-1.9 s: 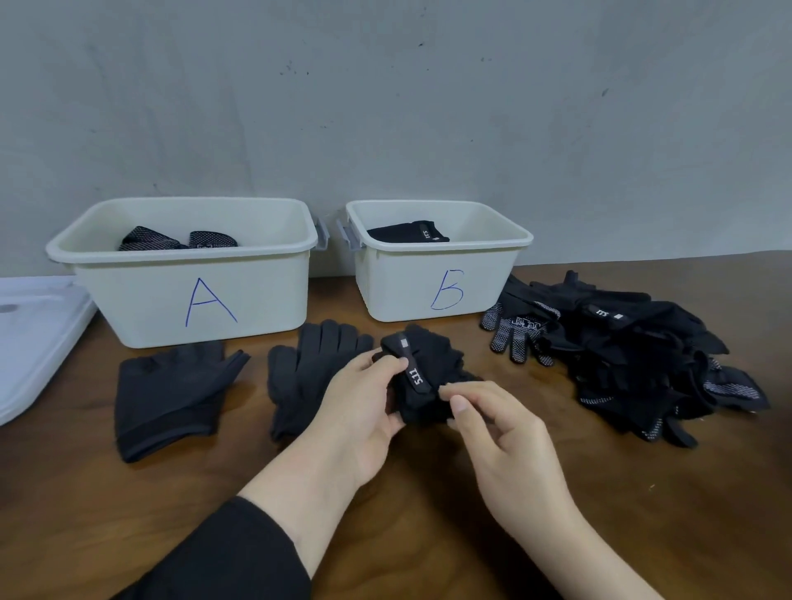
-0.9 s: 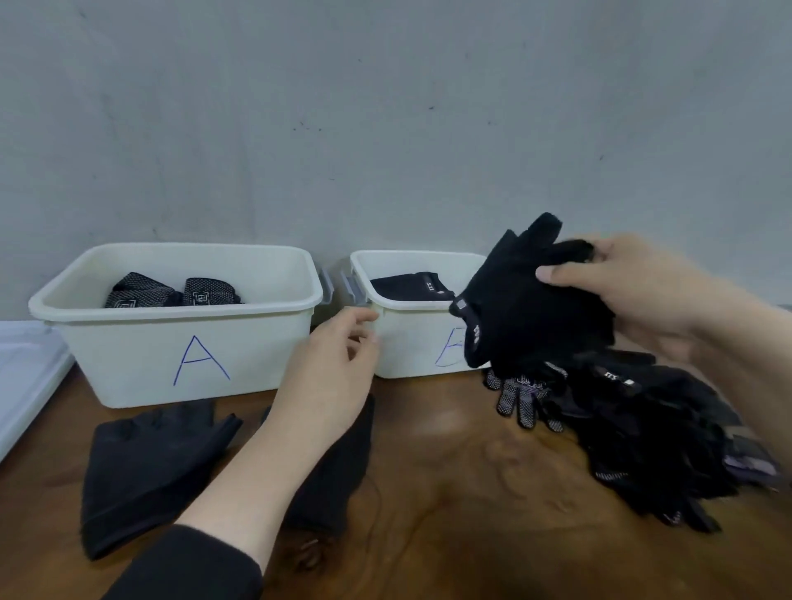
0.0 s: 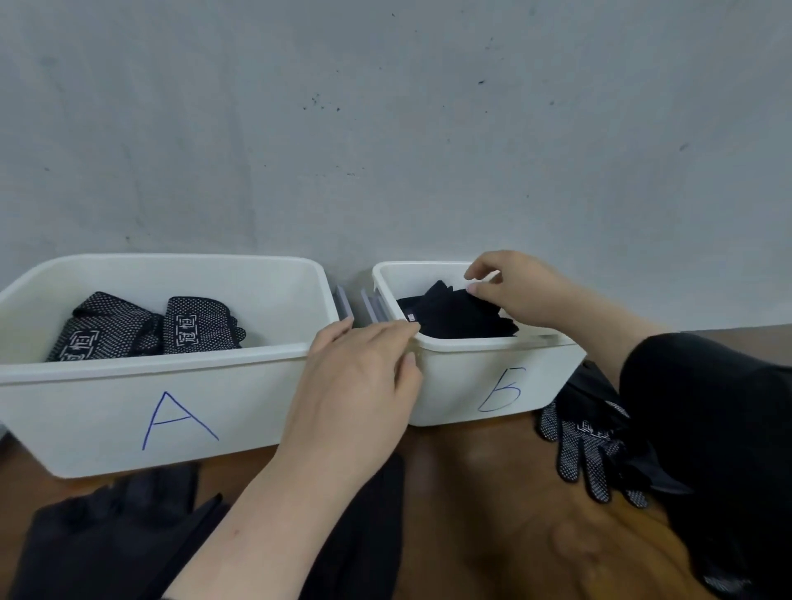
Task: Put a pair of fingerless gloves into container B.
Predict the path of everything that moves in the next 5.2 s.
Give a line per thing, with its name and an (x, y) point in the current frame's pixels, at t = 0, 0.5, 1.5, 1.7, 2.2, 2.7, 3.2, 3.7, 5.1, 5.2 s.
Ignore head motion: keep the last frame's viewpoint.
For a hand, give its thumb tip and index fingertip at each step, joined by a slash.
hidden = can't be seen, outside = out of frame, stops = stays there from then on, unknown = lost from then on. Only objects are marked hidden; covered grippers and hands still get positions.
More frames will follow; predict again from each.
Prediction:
black fingerless glove: hidden hidden hidden hidden outside (770, 471) outside outside outside outside
left hand: (405, 350)/(419, 326) (405, 355)/(420, 346) (547, 444)/(558, 431) (549, 534)/(566, 516) (573, 578)/(582, 555) (610, 576)/(611, 542) (633, 558)/(603, 489) (517, 548)/(515, 497) outside outside
right hand: (466, 288)/(467, 281) (436, 317)/(427, 309) (573, 511)/(552, 497) (600, 560)/(579, 562) (639, 559)/(619, 551) (759, 469)/(741, 418) outside (650, 528)/(626, 473) outside outside

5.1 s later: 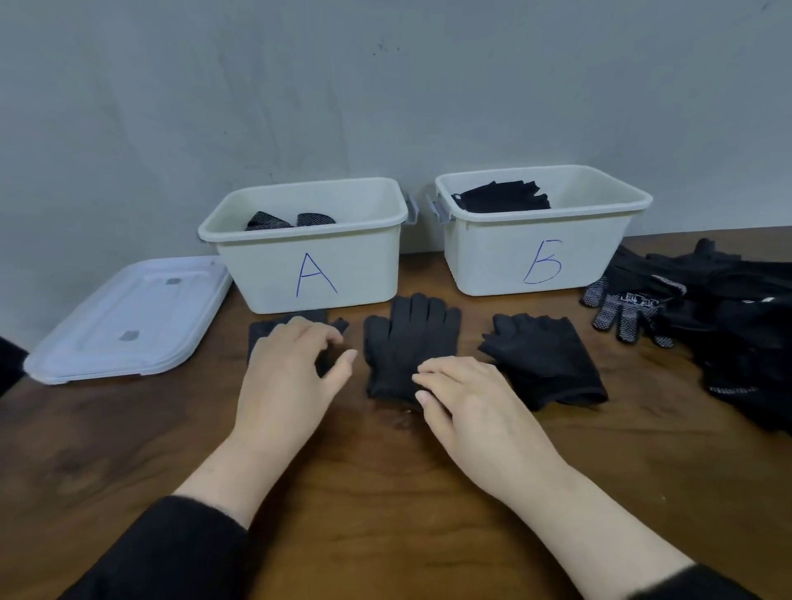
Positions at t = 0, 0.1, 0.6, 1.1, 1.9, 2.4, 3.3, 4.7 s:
black fingerless glove: (295, 334) (295, 334) (305, 330) (553, 299) (536, 343) (547, 355) (501, 334) (493, 194)
black fingerless glove: (544, 359) (544, 359) (544, 359) (544, 359) (542, 382) (553, 396) (477, 366) (501, 206)
left hand: (352, 352)/(341, 344) (331, 365)/(312, 350) (308, 342)/(312, 340) (468, 294)/(493, 277) (525, 377)/(539, 350) (528, 390)/(545, 365) (496, 295)/(491, 295) (455, 240)/(464, 231)
right hand: (423, 394)/(415, 382) (407, 400)/(401, 386) (404, 389)/(396, 361) (590, 279)/(566, 261) (557, 373)/(539, 361) (571, 366)/(578, 327) (546, 315)/(543, 275) (519, 159)/(512, 168)

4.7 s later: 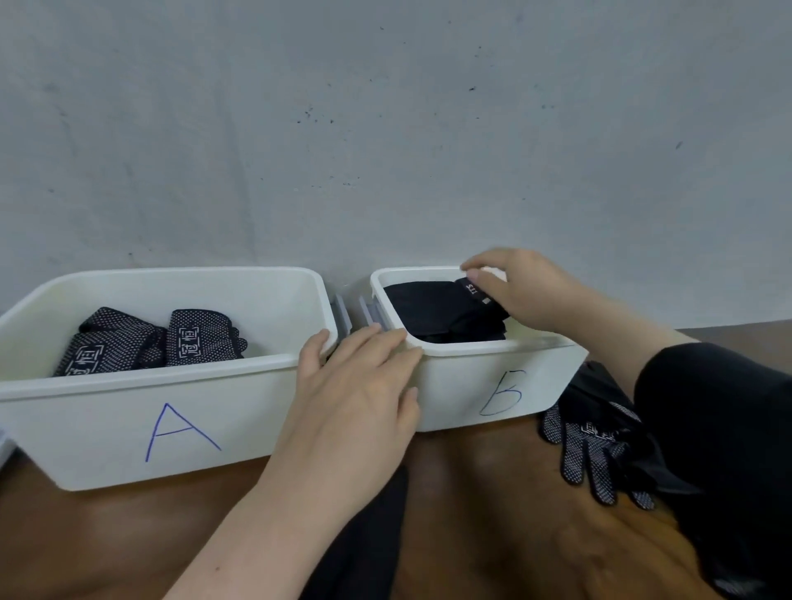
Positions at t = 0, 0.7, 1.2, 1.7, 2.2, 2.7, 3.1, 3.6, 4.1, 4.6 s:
black fingerless glove: hidden (786, 526) (786, 526) (716, 493) (702, 514) outside outside (576, 588) (556, 570) (556, 570)
black fingerless glove: hidden hidden hidden hidden hidden hidden outside outside (791, 532) outside
left hand: (405, 391)/(413, 366) (579, 569)/(589, 537) outside/(625, 568) (622, 584)/(624, 550) (655, 565)/(615, 478) (517, 573)/(482, 507) outside/(545, 578) outside/(581, 554) outside outside/(564, 498)
right hand: (474, 269)/(462, 275) (651, 570)/(628, 563) (680, 564)/(664, 550) (660, 490)/(659, 460) (749, 406)/(739, 447) (586, 529)/(578, 461) outside outside/(635, 586) (747, 560)/(753, 543) outside/(777, 510)

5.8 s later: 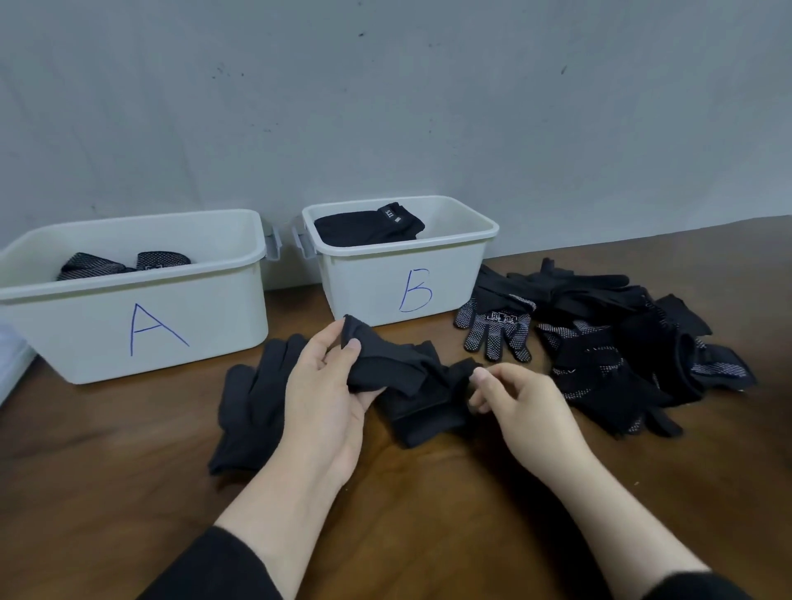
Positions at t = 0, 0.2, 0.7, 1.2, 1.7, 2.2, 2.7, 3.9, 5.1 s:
black fingerless glove: (431, 406) (430, 395) (423, 427) (426, 407) (369, 373) (154, 467) (171, 462) (118, 479) (118, 479)
black fingerless glove: (389, 361) (409, 308) (415, 385) (421, 379) (362, 346) (148, 430) (174, 420) (128, 436) (128, 436)
black knit glove with dotted palm: (497, 315) (497, 315) (497, 315) (497, 315) (497, 315) (497, 315) (497, 315) (490, 314) (454, 375)
left hand: (354, 342)/(349, 318) (383, 304)/(370, 277) (405, 402)/(395, 378) (430, 422)/(428, 401) (302, 360)/(307, 353) (14, 433)/(25, 406) (82, 413)/(101, 423) (437, 355)/(446, 353) (414, 336)/(429, 337)
right hand: (478, 369)/(474, 398) (488, 369)/(472, 388) (470, 382)/(467, 387) (444, 394)/(451, 395) (363, 352)/(365, 331) (125, 444)/(142, 413) (150, 447)/(152, 425) (499, 316)/(497, 302) (455, 343)/(451, 339)

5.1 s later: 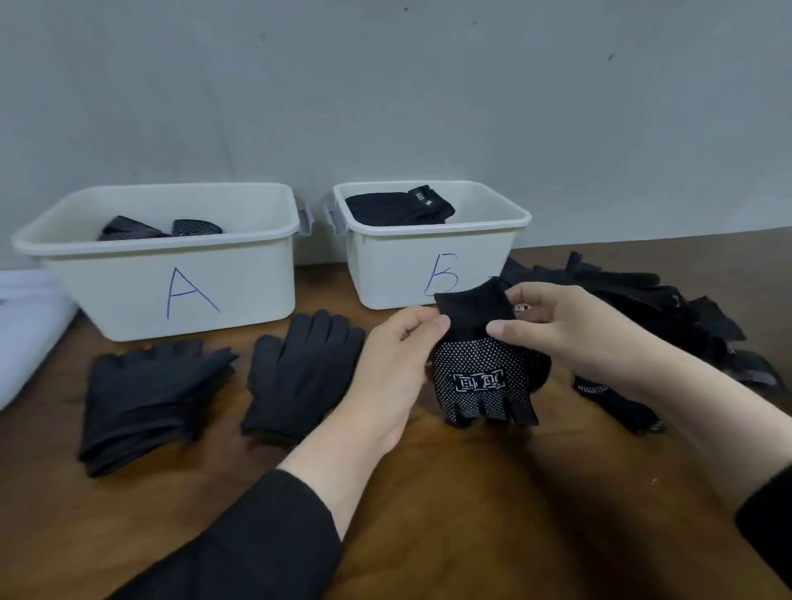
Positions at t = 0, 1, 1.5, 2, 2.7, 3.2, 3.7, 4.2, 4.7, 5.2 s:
black knit glove with dotted palm: (301, 374) (301, 374) (306, 368) (402, 350) (399, 359) (403, 361) (446, 310) (445, 244) (422, 379) (425, 384)
black knit glove with dotted palm: (485, 359) (415, 391) (397, 369) (409, 421) (409, 421) (409, 421) (409, 421) (409, 421) (409, 421) (430, 442)
left hand: (445, 318)/(460, 320) (390, 420)/(418, 405) (311, 433)/(308, 432) (377, 320)/(398, 322) (372, 345)/(387, 354) (373, 345)/(385, 361) (328, 321)/(354, 340) (316, 316)/(345, 334) (385, 364)/(392, 364) (401, 386)/(401, 376)
right hand: (488, 327)/(483, 324) (451, 402)/(442, 395) (389, 394)/(385, 406) (415, 347)/(393, 333) (446, 366)/(465, 355) (446, 382)/(472, 378) (471, 260)/(451, 244) (468, 188)/(455, 183) (450, 442)/(440, 423) (450, 442)/(442, 439)

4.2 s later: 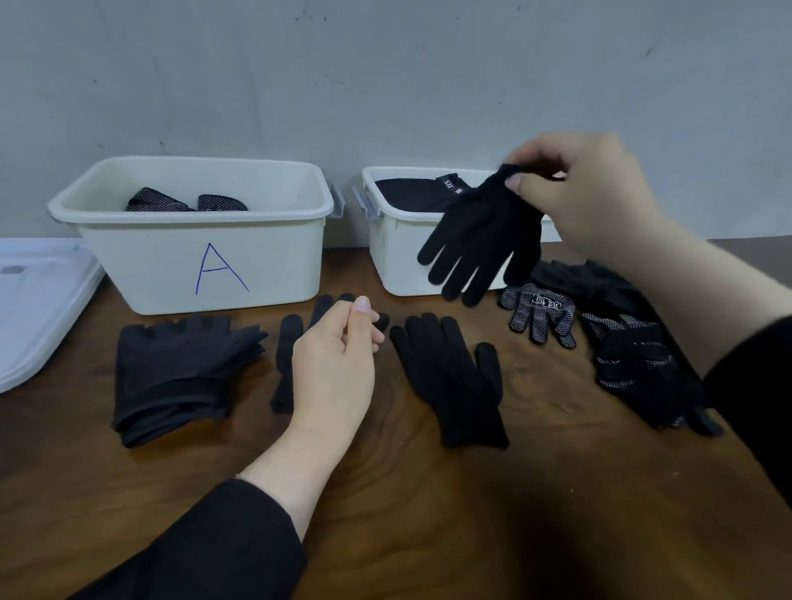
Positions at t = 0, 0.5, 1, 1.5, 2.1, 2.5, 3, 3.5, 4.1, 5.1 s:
black knit glove with dotted palm: (485, 233) (452, 366) (454, 371) (454, 367) (456, 364) (450, 361) (454, 367) (449, 364) (464, 373) (430, 332)
black knit glove with dotted palm: (453, 377) (453, 377) (463, 421) (460, 404) (465, 385) (459, 387) (462, 377) (455, 368) (468, 376) (431, 340)
left hand: (357, 299)/(381, 318) (417, 350)/(422, 350) (431, 373)/(429, 363) (477, 425)/(465, 397) (449, 388)/(441, 379) (437, 393)/(451, 380) (448, 381)/(458, 364) (428, 349)/(429, 336) (434, 366)/(443, 362) (397, 289)/(413, 288)
right hand: (516, 177)/(504, 171) (479, 429)/(469, 410) (481, 429)/(472, 426) (485, 426)/(476, 418) (480, 393)/(481, 374) (474, 398)/(466, 382) (483, 389)/(472, 376) (457, 345)/(455, 345) (436, 362)/(427, 353) (428, 310)/(411, 311)

